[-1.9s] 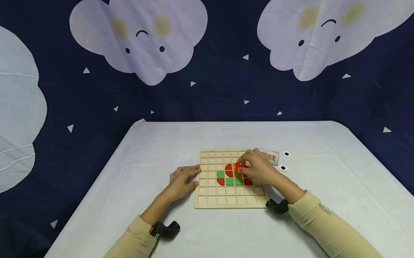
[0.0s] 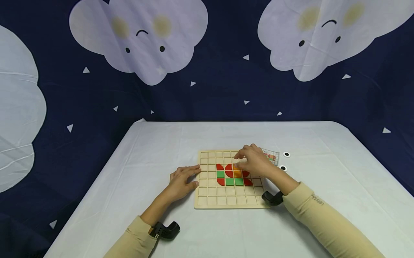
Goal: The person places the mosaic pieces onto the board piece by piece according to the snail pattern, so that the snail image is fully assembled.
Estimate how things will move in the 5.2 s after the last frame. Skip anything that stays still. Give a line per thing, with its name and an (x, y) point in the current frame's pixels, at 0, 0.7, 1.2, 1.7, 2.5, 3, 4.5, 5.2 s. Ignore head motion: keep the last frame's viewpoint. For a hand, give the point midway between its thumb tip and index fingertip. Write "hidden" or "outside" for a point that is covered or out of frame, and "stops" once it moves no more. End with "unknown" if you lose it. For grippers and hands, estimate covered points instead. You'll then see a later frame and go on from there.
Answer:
red quarter-circle mosaic piece: (293, 186) (293, 186) (292, 184) (294, 188) (281, 180) (246, 169) (212, 167) (212, 167)
right hand: (236, 163) (281, 174) (288, 183) (297, 188) (286, 182) (250, 170) (214, 168) (233, 163)

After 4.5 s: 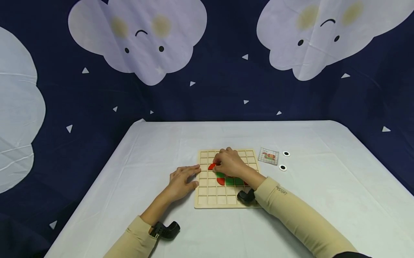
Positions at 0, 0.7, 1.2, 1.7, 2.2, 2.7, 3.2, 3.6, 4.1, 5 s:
round black-and-white eye piece: (283, 168) (283, 168) (283, 167) (283, 167) (283, 167) (283, 167) (275, 166) (256, 165) (234, 163) (219, 159)
right hand: (214, 168) (233, 162) (266, 163) (280, 164) (282, 167) (283, 168) (276, 167) (257, 166) (233, 164) (219, 160)

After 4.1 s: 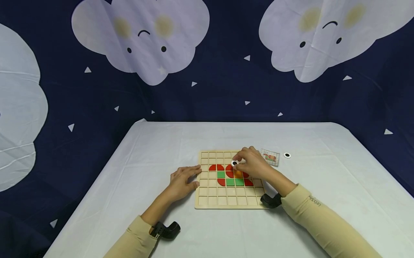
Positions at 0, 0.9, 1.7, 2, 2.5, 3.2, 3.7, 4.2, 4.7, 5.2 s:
round black-and-white eye piece: (235, 163) (220, 159) stops
round black-and-white eye piece: (287, 155) (287, 155) (287, 155) (287, 155) hidden hidden (287, 154) (287, 155) (280, 155) (251, 159)
right hand: (234, 164) (219, 160) (223, 158) (237, 153) (265, 148) (285, 151) (287, 155) (288, 156) (281, 156) (252, 160)

